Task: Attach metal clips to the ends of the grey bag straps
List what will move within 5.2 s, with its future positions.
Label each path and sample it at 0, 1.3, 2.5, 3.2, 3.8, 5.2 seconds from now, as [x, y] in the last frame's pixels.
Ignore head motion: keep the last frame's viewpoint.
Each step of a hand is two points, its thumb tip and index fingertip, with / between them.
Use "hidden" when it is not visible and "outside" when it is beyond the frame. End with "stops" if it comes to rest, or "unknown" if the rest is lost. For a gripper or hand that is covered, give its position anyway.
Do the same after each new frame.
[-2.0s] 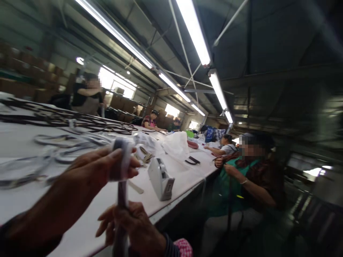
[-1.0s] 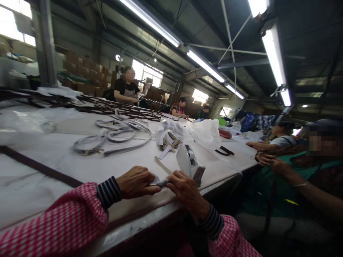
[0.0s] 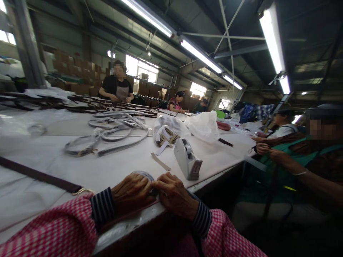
grey bag strap with metal clips: [146, 179] [142, 180] [138, 169] [140, 169] stops
left hand: [154, 193]/[148, 191] [142, 193]/[142, 184] [130, 185]/[140, 175] [133, 177]/[139, 177] [139, 179]/[145, 173] [142, 176]/[142, 174]
right hand: [162, 193]/[150, 186] [153, 189]/[147, 183] [137, 185]/[136, 172] [142, 180]/[142, 174] [141, 175]/[140, 172] [143, 176]/[145, 181]

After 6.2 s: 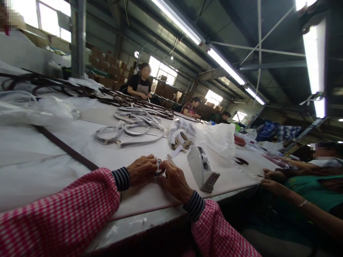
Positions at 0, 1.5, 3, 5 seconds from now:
grey bag strap with metal clips: [159, 167] [158, 167] [159, 171] [158, 156]
white paper strip: [171, 160] [171, 160] [171, 160] [172, 169]
right hand: [158, 176]/[159, 172] [156, 177]/[155, 173] [163, 185]/[158, 172] [162, 159]/[168, 165]

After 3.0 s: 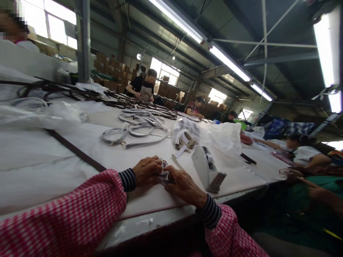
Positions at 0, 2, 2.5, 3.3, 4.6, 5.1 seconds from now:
grey bag strap with metal clips: [163, 171] [162, 157] [163, 158] [169, 162] [162, 172] [159, 167]
white paper strip: [177, 162] [177, 170] [175, 170] [169, 171] hidden hidden
left hand: [163, 180]/[160, 180] [166, 149]/[163, 155] [168, 152]/[163, 156] [171, 165]/[163, 166] [164, 175]/[162, 172] [165, 179]/[165, 176]
right hand: [168, 186]/[163, 173] [167, 160]/[172, 166] [175, 159]/[171, 159] [175, 177]/[167, 179] [165, 177]/[163, 174] [163, 175]/[164, 176]

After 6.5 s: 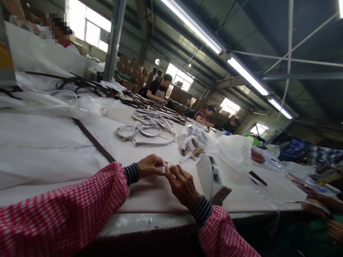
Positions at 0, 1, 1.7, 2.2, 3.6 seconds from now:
grey bag strap with metal clips: [162, 168] [165, 170] [165, 168] [162, 159] [162, 158]
white paper strip: [163, 170] [166, 175] [166, 171] [164, 161] [163, 161]
piece of clear tape: hidden hidden [230, 182] [224, 212] [165, 163]
right hand: [171, 175]/[164, 169] [229, 180]/[229, 187] [233, 186]/[235, 190] [225, 205]/[231, 215] [165, 160]/[168, 170]

